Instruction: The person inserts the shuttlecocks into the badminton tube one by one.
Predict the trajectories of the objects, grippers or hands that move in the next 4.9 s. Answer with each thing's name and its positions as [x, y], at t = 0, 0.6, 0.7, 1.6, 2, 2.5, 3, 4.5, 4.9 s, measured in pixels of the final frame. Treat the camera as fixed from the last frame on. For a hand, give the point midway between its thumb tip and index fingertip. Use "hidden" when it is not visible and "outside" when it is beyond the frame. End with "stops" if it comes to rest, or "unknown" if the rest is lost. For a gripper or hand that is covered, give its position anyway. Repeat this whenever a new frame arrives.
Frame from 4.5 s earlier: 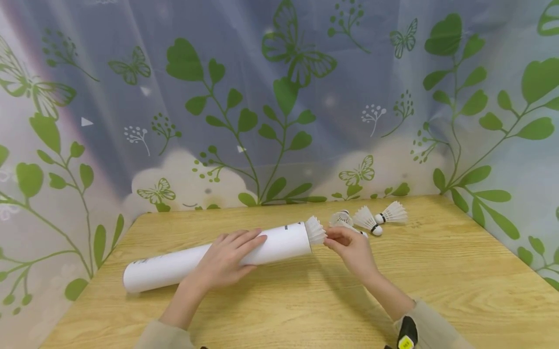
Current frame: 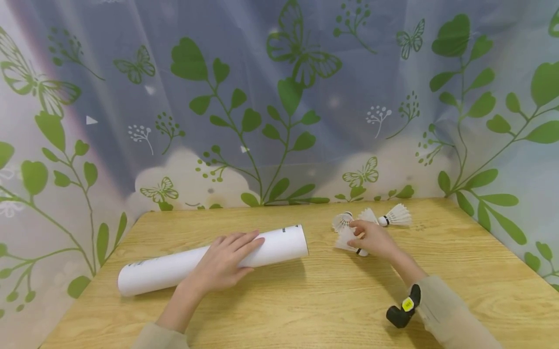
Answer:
white shuttlecock: [350, 242] [348, 243] [349, 243] [342, 227] [321, 231] [312, 234] [310, 234] hidden hidden
right hand: [345, 229] [343, 229] [346, 229] [350, 225] [329, 230] [316, 235] [314, 235] [308, 238] [331, 226]

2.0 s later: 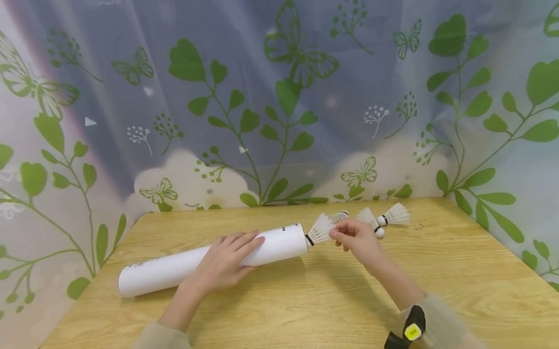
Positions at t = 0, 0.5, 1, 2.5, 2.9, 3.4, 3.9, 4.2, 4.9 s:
right hand: [328, 230] [315, 235] [313, 234] [306, 238] [330, 226] [374, 213] [402, 204] [399, 206] [397, 217]

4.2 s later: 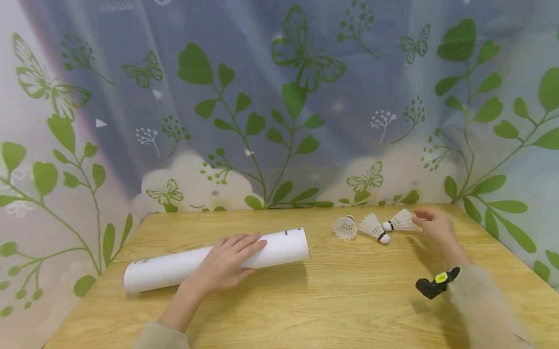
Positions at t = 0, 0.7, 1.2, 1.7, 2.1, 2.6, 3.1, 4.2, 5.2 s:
white shuttlecock: [399, 222] [401, 230] [408, 234] [395, 226] [368, 229] [338, 236] [326, 243] [321, 246] [317, 248]
right hand: [406, 212] [404, 223] [409, 221] [401, 213] [376, 215] [347, 224] [330, 233] [325, 240] [316, 244]

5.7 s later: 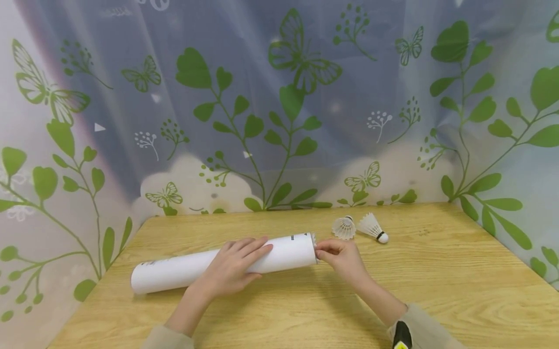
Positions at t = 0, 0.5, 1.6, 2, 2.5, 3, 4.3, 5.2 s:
white shuttlecock: [373, 228] [373, 228] [373, 228] [373, 228] [372, 228] [372, 230] [387, 246] [352, 235]
right hand: [313, 247] [313, 248] [341, 230] [367, 214] [364, 212] [362, 216] [385, 229] [362, 228]

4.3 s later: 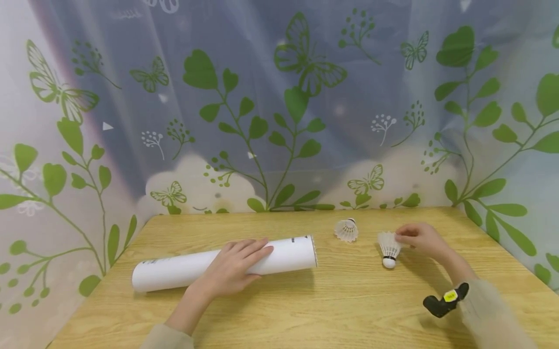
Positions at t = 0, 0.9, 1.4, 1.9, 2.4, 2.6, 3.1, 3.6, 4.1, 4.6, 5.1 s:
white shuttlecock: [390, 248] [355, 235] [334, 238] [323, 243] [319, 242] [317, 242] [315, 243] hidden hidden hidden hidden
right hand: [388, 232] [365, 230] [342, 238] [327, 248] [324, 244] [321, 245] [315, 248] [314, 251] [314, 252] [336, 234] [351, 218]

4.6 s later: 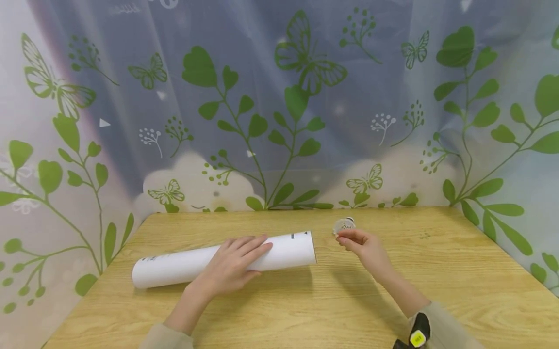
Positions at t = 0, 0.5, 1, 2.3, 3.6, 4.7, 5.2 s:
white shuttlecock: [344, 226] [344, 226] [345, 228] [353, 233] [327, 249] [322, 250] [321, 250]
right hand: [335, 233] [350, 217] [348, 220] [358, 223] [327, 240] [320, 241] [316, 241]

